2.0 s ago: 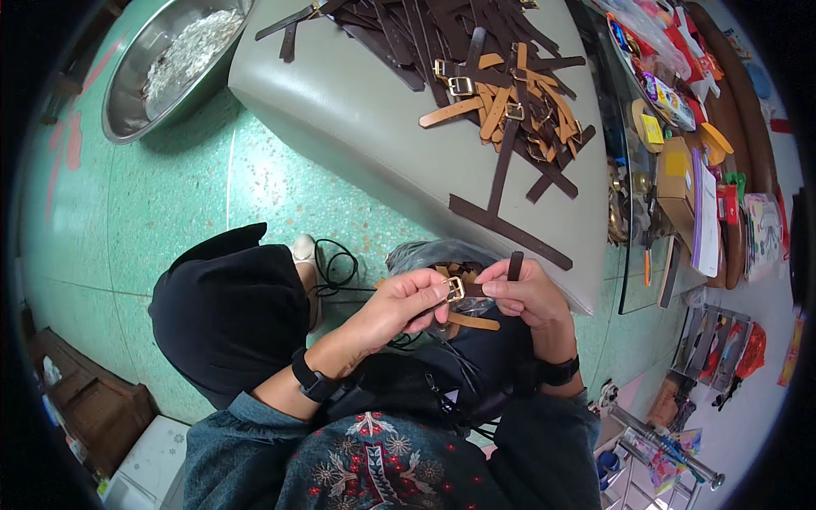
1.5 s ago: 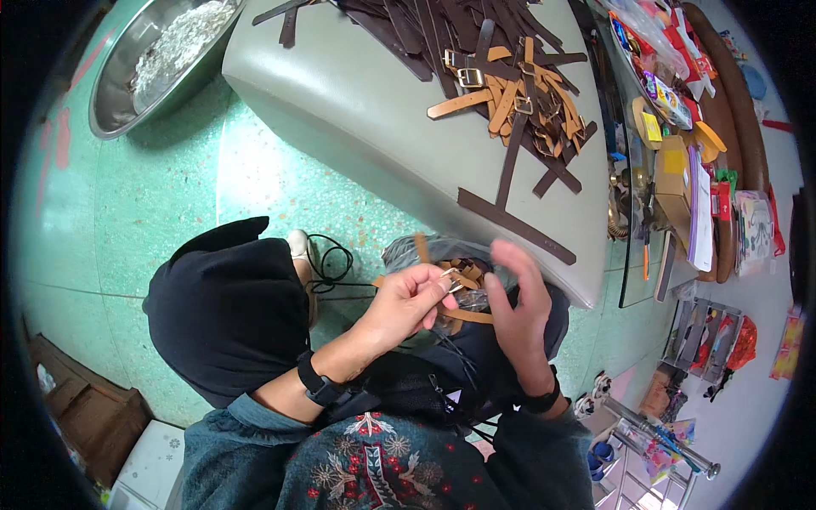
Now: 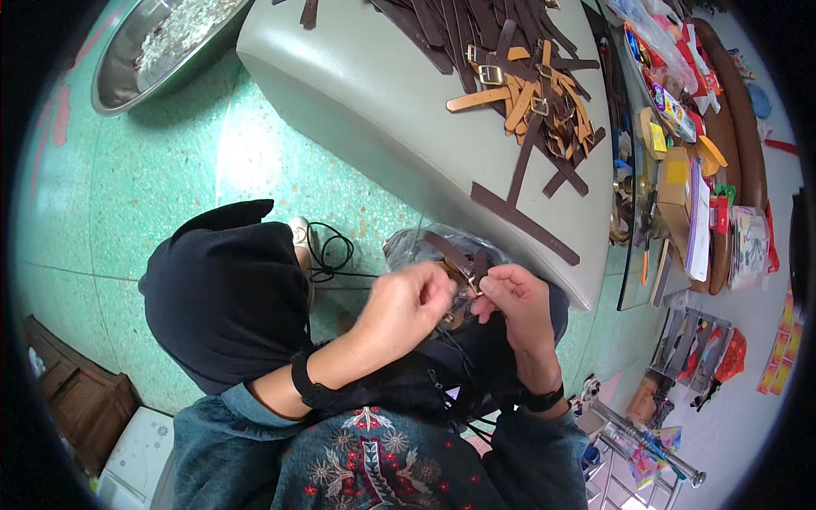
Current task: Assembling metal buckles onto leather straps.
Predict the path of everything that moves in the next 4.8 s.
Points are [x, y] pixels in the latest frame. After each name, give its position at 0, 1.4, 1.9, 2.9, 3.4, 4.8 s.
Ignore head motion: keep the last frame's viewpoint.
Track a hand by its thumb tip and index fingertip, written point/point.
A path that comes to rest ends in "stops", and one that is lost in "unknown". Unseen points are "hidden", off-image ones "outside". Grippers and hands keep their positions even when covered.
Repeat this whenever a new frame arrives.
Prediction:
brown and tan leather strap with gold buckle: [462, 274] [453, 269] [461, 285] [452, 297] [458, 302] [474, 303]
left hand: [448, 287]/[440, 282] [446, 284]/[441, 272] [457, 299]/[449, 289] [453, 306]/[458, 295] [448, 303]/[445, 284] [453, 292]/[461, 302]
right hand: [478, 288]/[476, 283] [467, 273]/[467, 274] [469, 277]/[472, 272] [478, 296]/[471, 270] [468, 313]/[462, 307] [490, 304]/[474, 301]

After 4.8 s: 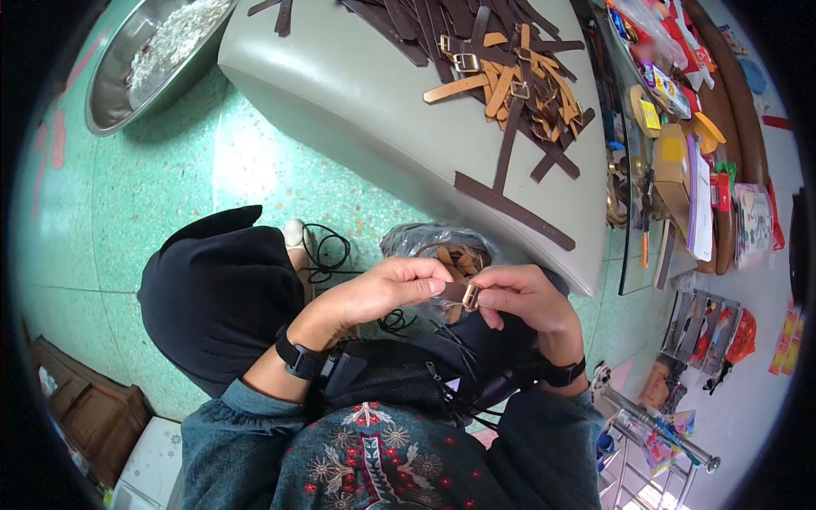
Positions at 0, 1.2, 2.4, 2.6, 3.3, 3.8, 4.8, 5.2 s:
brown and tan leather strap with gold buckle: [464, 295] [460, 304] [458, 285] [457, 284] [453, 266] [455, 264] [456, 263] [454, 281]
left hand: [441, 284]/[451, 294] [450, 298]/[451, 309] [446, 280]/[454, 297] [448, 277]/[462, 289] [438, 264]/[433, 263] [428, 253]/[432, 249] [431, 261]/[436, 261] [444, 291]/[442, 278]
right hand: [481, 295]/[465, 293] [470, 307]/[469, 303] [470, 295]/[461, 280] [459, 306]/[459, 259] [460, 283]/[461, 280] [463, 278]/[466, 281] [461, 275]/[472, 282] [467, 292]/[458, 280]

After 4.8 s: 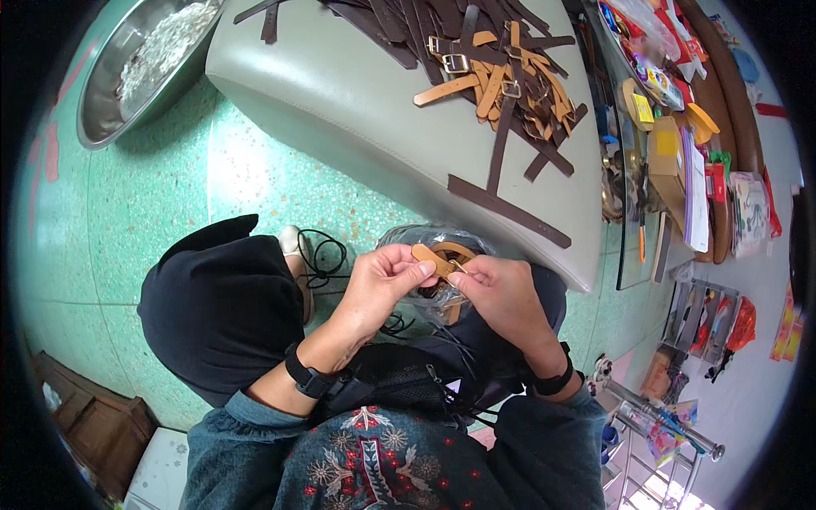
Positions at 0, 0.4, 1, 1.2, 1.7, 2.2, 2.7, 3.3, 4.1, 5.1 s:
brown and tan leather strap with gold buckle: [453, 265] [451, 284] [441, 266] [449, 260] [443, 256] [442, 252] [455, 254] [465, 254] hidden hidden
dark brown T-shaped strap with buckle: [496, 168] [496, 168] [496, 168] [496, 168] [496, 168] [496, 168] [496, 168] [496, 168] [496, 168] [433, 222]
left hand: [427, 264]/[433, 263] [442, 293]/[440, 280] [435, 277]/[439, 254] [441, 282]/[445, 256] [436, 279]/[430, 265] [433, 280]/[428, 265] [444, 291]/[441, 272] [398, 258]/[381, 239] [431, 255]/[427, 261] [438, 215]/[453, 220]
right hand: [458, 277]/[470, 283] [465, 293]/[456, 282] [454, 283]/[440, 269] [461, 278]/[448, 266] [451, 278]/[448, 284] [450, 279]/[453, 275] [462, 266]/[467, 262] [480, 286]/[489, 278] [445, 303]/[448, 298] [457, 289]/[454, 268]

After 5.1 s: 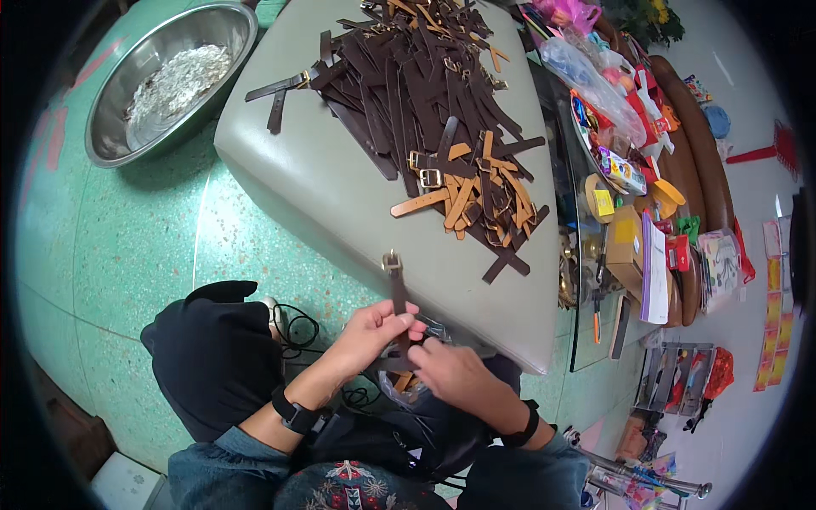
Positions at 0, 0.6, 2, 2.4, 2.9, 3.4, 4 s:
dark brown T-shaped strap with buckle: [400, 319] [383, 303] [407, 351] [403, 351] [401, 363] [417, 386] [417, 376]
small dark brown T-shaped leather strap: hidden hidden [520, 320] [515, 323] [462, 407] [471, 385] [447, 372]
bunch of tan and brown buckled straps: [441, 186] [441, 190] [403, 220] stops
left hand: [406, 311]/[419, 315] [390, 315]/[400, 319] [405, 334]/[416, 340] [397, 318]/[412, 327] [396, 328]/[410, 339] [417, 358]/[431, 356] [416, 356]/[428, 356]
right hand: [419, 374]/[417, 356] [468, 231]/[476, 241] [534, 277]/[538, 270] [520, 317]/[528, 315] [453, 400]/[459, 402] [482, 386]/[477, 388] [454, 374]/[450, 375]

